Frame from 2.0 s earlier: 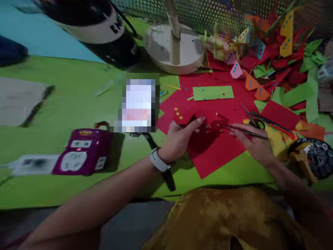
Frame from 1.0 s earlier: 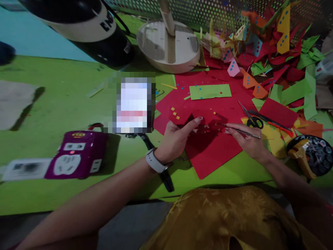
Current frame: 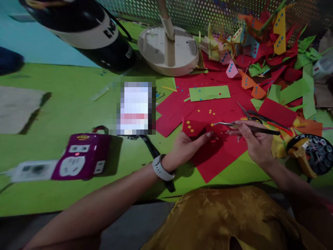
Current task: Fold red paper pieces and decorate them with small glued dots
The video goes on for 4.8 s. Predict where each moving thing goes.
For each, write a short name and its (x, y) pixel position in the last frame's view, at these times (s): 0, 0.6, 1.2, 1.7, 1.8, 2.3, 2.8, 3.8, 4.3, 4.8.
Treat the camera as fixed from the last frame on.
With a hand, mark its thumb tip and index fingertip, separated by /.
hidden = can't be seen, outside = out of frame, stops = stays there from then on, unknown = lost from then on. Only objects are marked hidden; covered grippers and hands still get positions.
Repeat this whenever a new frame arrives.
folded red paper with yellow dots: (201, 128) (201, 128) (201, 128) (202, 128) (202, 128) (202, 129) (202, 128) (202, 126) (204, 131) (206, 132)
metal tweezers: (248, 128) (248, 129) (248, 131) (249, 132) (249, 132) (246, 127) (246, 126) (275, 123) (247, 142) (247, 143)
left hand: (214, 134)/(210, 135) (214, 135)/(212, 134) (215, 135)/(211, 135) (215, 136)/(213, 138) (216, 136)/(213, 137) (214, 140)/(212, 134) (214, 141)/(213, 139) (214, 138)/(211, 136) (217, 137)/(210, 137) (219, 145)/(217, 135)
right hand: (238, 124)/(234, 124) (237, 128)/(232, 126) (235, 131)/(229, 127) (234, 131)/(229, 129) (234, 132)/(229, 128) (238, 124)/(234, 125) (239, 123)/(235, 124) (261, 121)/(256, 113) (254, 145)/(240, 139) (216, 131)/(217, 132)

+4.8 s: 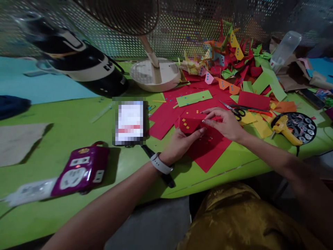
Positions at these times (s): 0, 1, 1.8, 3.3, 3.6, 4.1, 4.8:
yellow hot glue gun: (284, 128) (281, 125) (294, 109) (230, 127) stops
left hand: (206, 130)/(205, 126) (205, 123)/(200, 122) (204, 124)/(204, 130) stops
right hand: (202, 120)/(203, 121) (282, 137)/(283, 126) (283, 113)/(275, 113) (224, 135)/(228, 134) (223, 134)/(228, 134) stops

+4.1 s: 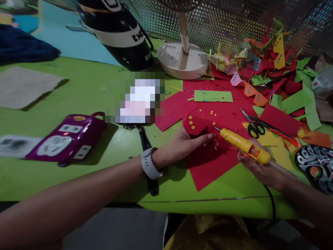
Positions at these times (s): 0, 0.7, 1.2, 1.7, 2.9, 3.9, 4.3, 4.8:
yellow hot glue gun: (243, 145) (243, 145) (243, 145) (243, 145) (243, 145) (242, 145) (241, 145) (278, 140)
right hand: (235, 154)/(241, 154) (235, 153)/(242, 154) (235, 154)/(241, 154) (235, 153)/(240, 152) (234, 153)/(241, 152) (234, 153)/(243, 154) (231, 154)/(243, 156) (268, 154)/(277, 140)

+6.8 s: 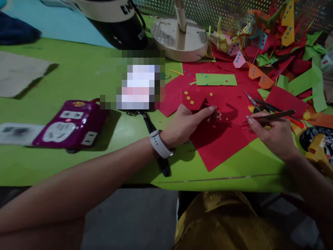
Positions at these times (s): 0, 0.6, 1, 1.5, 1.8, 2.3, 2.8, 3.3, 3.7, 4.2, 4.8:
metal tweezers: (271, 116) (259, 119) (256, 119) (255, 120) (255, 121) (255, 121) (257, 120) (255, 121) (256, 119) (255, 120) (258, 118)
right hand: (249, 117)/(248, 120) (241, 116)/(237, 118) (240, 117)/(235, 119) (239, 117)/(234, 119) (238, 119)/(234, 119) (238, 119)/(234, 119) (240, 118)/(235, 118) (239, 120)/(234, 119) (241, 117)/(235, 118) stops

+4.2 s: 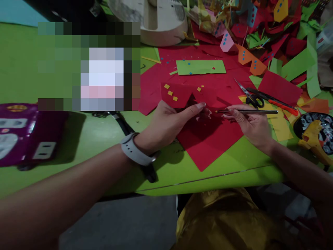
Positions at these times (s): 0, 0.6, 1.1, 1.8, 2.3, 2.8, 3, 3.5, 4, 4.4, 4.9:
folded red paper with yellow dots: (187, 95) (187, 95) (187, 95) (197, 106) (200, 110) stops
metal tweezers: (248, 112) (252, 109) (249, 108) (270, 131) (271, 133) (269, 134) (269, 134) (269, 136) (269, 136) (277, 133) (280, 133)
small yellow paper dot: (199, 89) (200, 89) (200, 90) (211, 101) (214, 107) (215, 108) stops
left hand: (206, 104)/(201, 103) (206, 105)/(202, 104) (206, 105)/(202, 105) (220, 115)/(214, 124) (220, 121)/(213, 122) (219, 123)/(214, 127) (219, 124)/(214, 127) (218, 124)/(214, 126) (224, 124)/(216, 128) (222, 123)/(214, 124) (224, 124)/(215, 121)
right hand: (230, 110)/(225, 111) (232, 108)/(226, 110) (231, 108)/(226, 111) (239, 130)/(228, 124) (237, 130)/(228, 119) (234, 132)/(227, 123) (234, 130)/(227, 126) (233, 132)/(228, 126) (234, 132)/(226, 128) (238, 129)/(231, 124) (239, 127)/(228, 126)

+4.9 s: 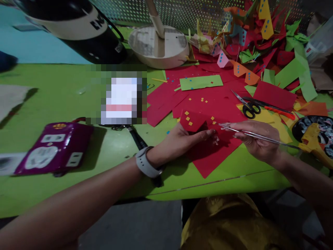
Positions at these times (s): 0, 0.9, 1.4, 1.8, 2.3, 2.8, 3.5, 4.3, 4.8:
folded red paper with yellow dots: (200, 121) (200, 119) (198, 118) (193, 116) stops
metal tweezers: (257, 136) (260, 137) (240, 139) stops
yellow hot glue gun: (312, 140) (312, 140) (312, 140) (310, 138) (307, 141) (309, 116) (245, 130) stops
small yellow paper dot: (212, 118) (211, 116) (209, 114) (205, 109) stops
small yellow paper dot: (214, 123) (213, 121) (211, 118) (208, 114) stops
left hand: (219, 131)/(213, 129) (219, 130)/(214, 136) (215, 128)/(213, 130) (212, 125)/(209, 124) (215, 126)/(211, 126) (216, 124)/(212, 128) (215, 123)/(210, 129) (215, 123)/(211, 125) (213, 123)/(212, 129)
right hand: (232, 133)/(222, 133) (235, 135)/(226, 128) (243, 126)/(227, 122) (310, 143)/(309, 126) (307, 148)/(311, 140) (290, 123)/(281, 127) (234, 137)/(241, 141) (232, 135)/(240, 140) (233, 138)/(242, 141)

